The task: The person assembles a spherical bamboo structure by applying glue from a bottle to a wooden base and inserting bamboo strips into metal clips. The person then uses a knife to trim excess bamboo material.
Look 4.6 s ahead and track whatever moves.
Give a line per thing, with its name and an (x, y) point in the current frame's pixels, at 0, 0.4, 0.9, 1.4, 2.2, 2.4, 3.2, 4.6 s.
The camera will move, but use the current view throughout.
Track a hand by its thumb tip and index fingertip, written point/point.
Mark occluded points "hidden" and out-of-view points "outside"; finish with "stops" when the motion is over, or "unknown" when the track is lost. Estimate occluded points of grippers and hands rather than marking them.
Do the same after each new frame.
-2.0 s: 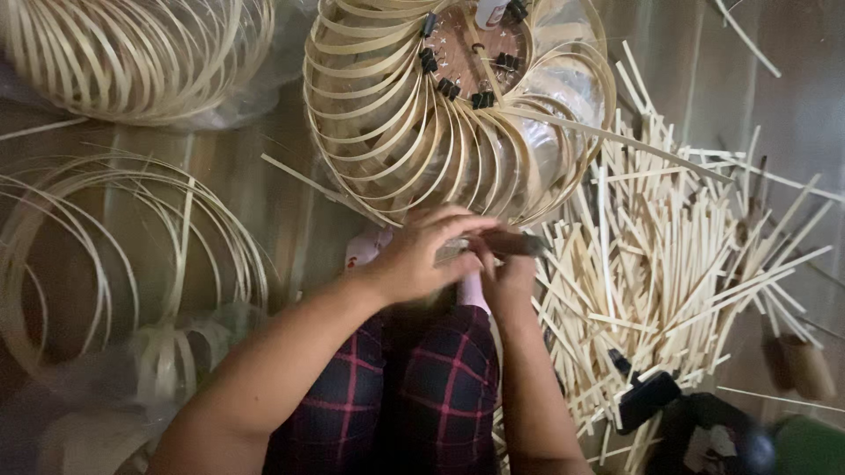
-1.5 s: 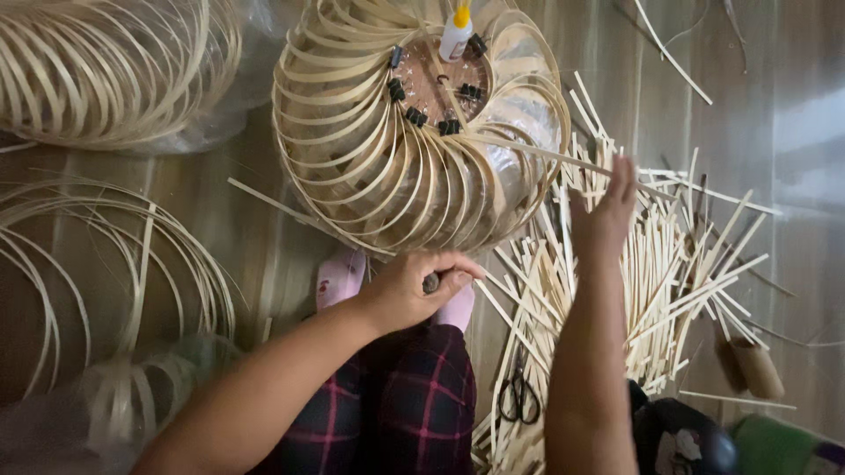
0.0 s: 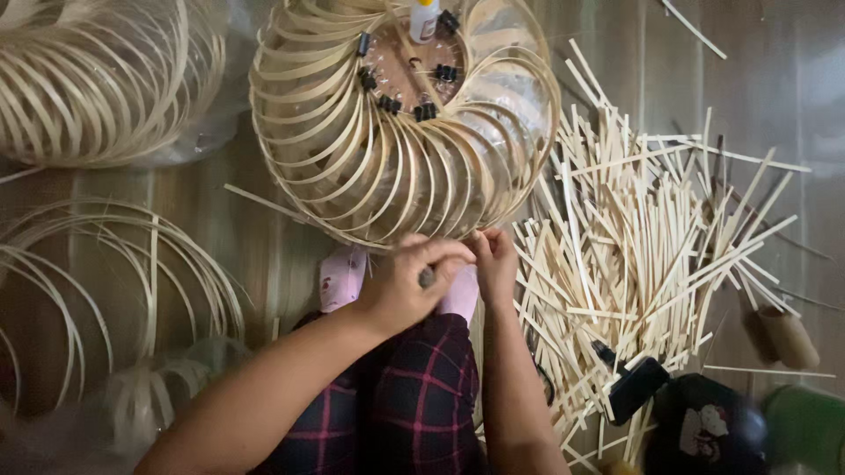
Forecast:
spherical bamboo frame on wooden mold: (405, 106) (405, 106) (400, 100) (403, 113) (412, 155) (413, 159) (423, 164) (407, 141)
wooden-handled knife: (426, 277) (431, 289) (579, 249) (550, 109) (514, 237) (542, 257) (537, 262) hidden
left hand: (462, 266)/(470, 257) (468, 286)/(472, 274) (414, 245)/(396, 189) (402, 263)/(389, 197) (380, 220)/(349, 164) (377, 217)/(351, 159) (368, 206)/(357, 154) (352, 217)/(326, 161)
right hand: (477, 232)/(476, 235) (474, 240)/(483, 235) (586, 235)/(565, 230) (531, 128)/(540, 118) (484, 247)/(502, 228) (509, 245)/(523, 231) (521, 255)/(518, 250) (591, 285)/(597, 280)

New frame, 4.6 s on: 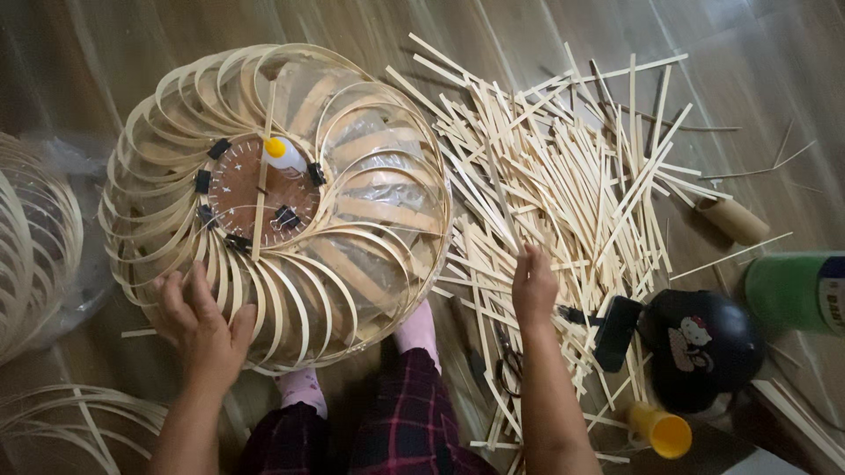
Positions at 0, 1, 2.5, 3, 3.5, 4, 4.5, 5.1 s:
spherical bamboo frame on wooden mold: (275, 208) (287, 222) (285, 231) (282, 235) (277, 230) stops
thin flat bamboo strip: hidden hidden hidden hidden hidden (346, 307) (330, 321) (347, 315)
thin flat bamboo strip: hidden hidden hidden hidden hidden (357, 305) (374, 284) (370, 288)
left hand: (250, 307)/(196, 267) (253, 289)/(200, 250) (242, 299)/(183, 259) (243, 292)/(187, 253) (243, 290)/(185, 254) (265, 319)/(277, 300) (275, 311)/(267, 286) (288, 319)/(277, 295)
right hand: (523, 257)/(527, 250) (502, 271)/(509, 271) (524, 255)/(529, 254) unknown

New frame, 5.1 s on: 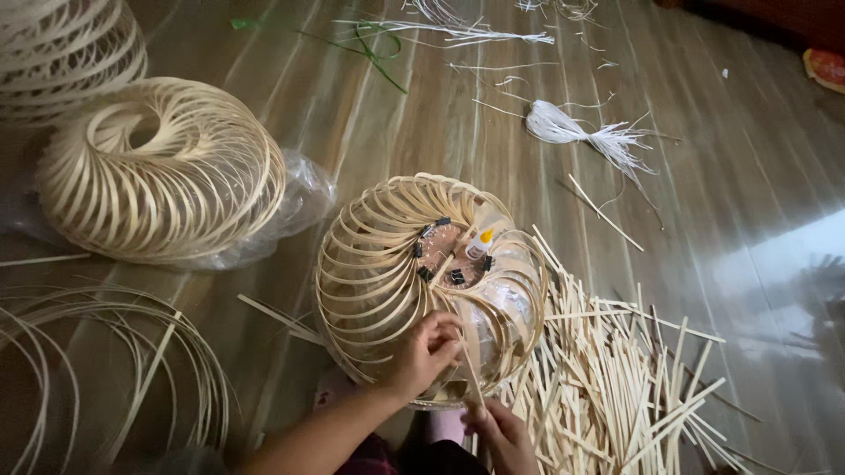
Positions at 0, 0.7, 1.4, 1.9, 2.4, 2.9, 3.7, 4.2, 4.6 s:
thin flat bamboo strip: (470, 369) (463, 367) (502, 377) (492, 364) (494, 358) (501, 358) (500, 358) (532, 333) (525, 339)
thin flat bamboo strip: (474, 363) (478, 359) (479, 345) (479, 336) (481, 331) (483, 329) (486, 325) (504, 335) (510, 336)
left hand: (457, 344)/(458, 324) (453, 340)/(445, 336) (442, 341)/(445, 332) (459, 368)/(461, 323) stops
right hand: (484, 411)/(475, 403) (480, 407)/(479, 401) (506, 380)/(504, 364) (501, 359)/(496, 341) (506, 348)/(498, 334) (509, 350)/(500, 332) (509, 346)/(499, 331) (519, 348)/(523, 317) (516, 362)/(517, 330)

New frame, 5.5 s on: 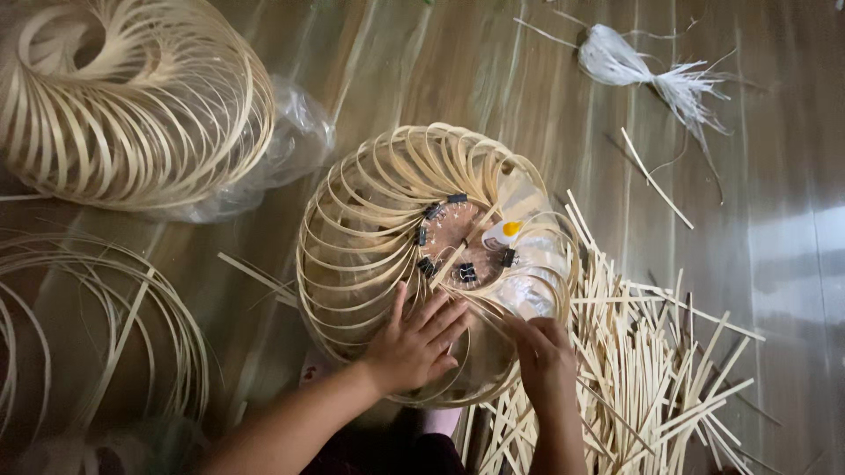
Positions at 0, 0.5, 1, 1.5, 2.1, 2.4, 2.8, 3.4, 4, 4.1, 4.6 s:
white glue bottle with yellow nozzle: (502, 235) (502, 235) (502, 235) (502, 235) (502, 235) (501, 234) (552, 299) (480, 335) (483, 335) stops
thin flat bamboo strip: (515, 323) (517, 323) (517, 326) (516, 327) (563, 375) (559, 374) (554, 368) (552, 376) stops
left hand: (457, 361)/(468, 314) (457, 360)/(466, 313) (458, 360)/(468, 313) (464, 358)/(470, 310) (471, 357)/(471, 301) stops
right hand: (513, 329)/(509, 321) (510, 327)/(506, 315) (507, 325)/(498, 312) (504, 326)/(501, 316) (502, 297)/(512, 287) (488, 243)/(518, 223) (532, 303)/(540, 291) (475, 346)/(496, 327) (475, 341)/(496, 330) (476, 341)/(495, 332) (483, 342)/(502, 331)

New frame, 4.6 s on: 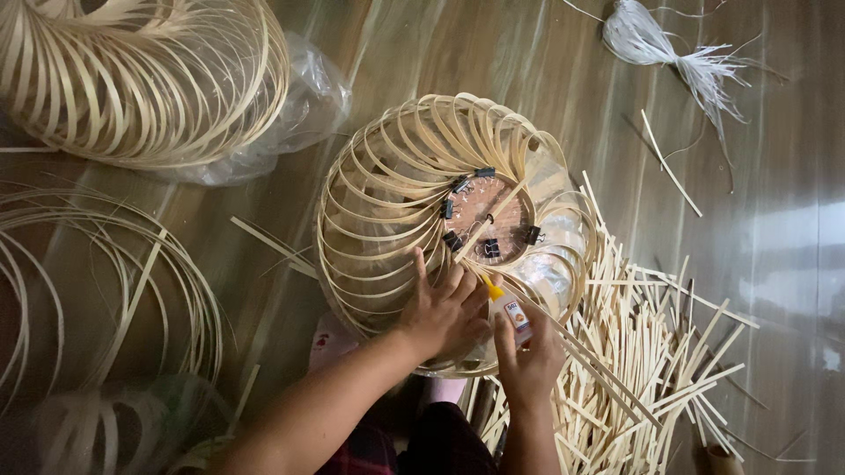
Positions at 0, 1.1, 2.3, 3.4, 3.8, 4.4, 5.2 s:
white glue bottle with yellow nozzle: (508, 310) (566, 289) (500, 183) stops
thin flat bamboo strip: (570, 350) (576, 353) (569, 350) (578, 363) (593, 371) (590, 363) (585, 350)
thin flat bamboo strip: (576, 343) (580, 346) (577, 345) (583, 354) (597, 362) (593, 353) (587, 346)
right hand: (501, 315)/(520, 305) (549, 303)/(560, 288) (493, 249)/(493, 242) (489, 262)/(488, 233) (485, 263)/(487, 241) (478, 258)/(478, 247) (509, 278)/(518, 253)

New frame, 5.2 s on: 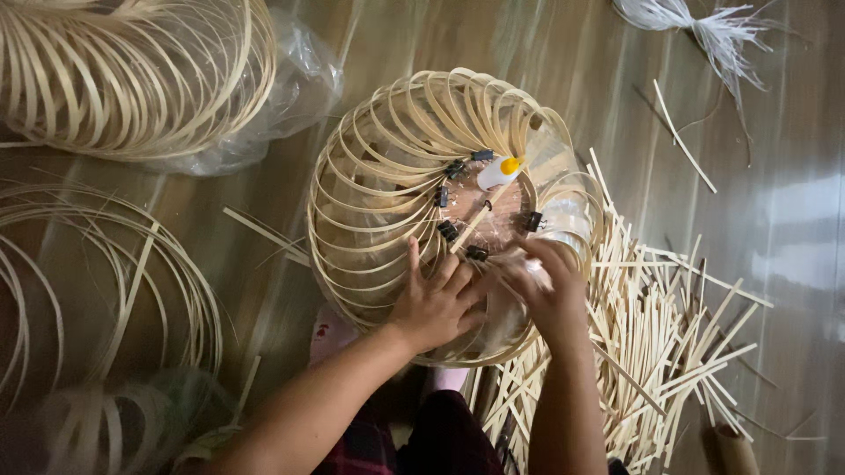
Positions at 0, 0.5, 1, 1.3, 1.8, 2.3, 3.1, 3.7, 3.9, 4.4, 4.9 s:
spherical bamboo frame on wooden mold: (454, 216) (463, 216) (489, 219) (488, 224) (479, 224) (473, 218) (469, 214) (473, 236) stops
wooden-handled knife: hidden hidden hidden hidden (485, 409) (517, 428) (499, 402) (470, 391) (464, 381) (435, 386) (424, 384)
thin flat bamboo strip: (591, 347) (569, 324) (569, 324) (569, 324) (569, 324) (569, 324) (569, 324) (569, 324) (569, 324) (569, 324) (521, 318)
thin flat bamboo strip: (594, 343) (590, 320) stops
left hand: (487, 320)/(494, 271) (479, 313)/(487, 268) (486, 323)/(492, 274) (494, 318)/(496, 265) (491, 311)/(498, 259) (484, 306)/(499, 263) (483, 306)/(489, 254) (409, 306)/(410, 264) (410, 312)/(412, 271) (467, 409)/(483, 405) (463, 391)/(481, 385)
right hand: (511, 273)/(521, 247) (556, 399)/(571, 389) (479, 374)/(483, 354) (488, 362)/(491, 344) (467, 420)/(478, 418) (496, 421)/(504, 412) (460, 388)/(474, 376) (433, 375)/(446, 365) (427, 364)/(437, 353) (511, 354)/(529, 335) (467, 365)/(469, 365)

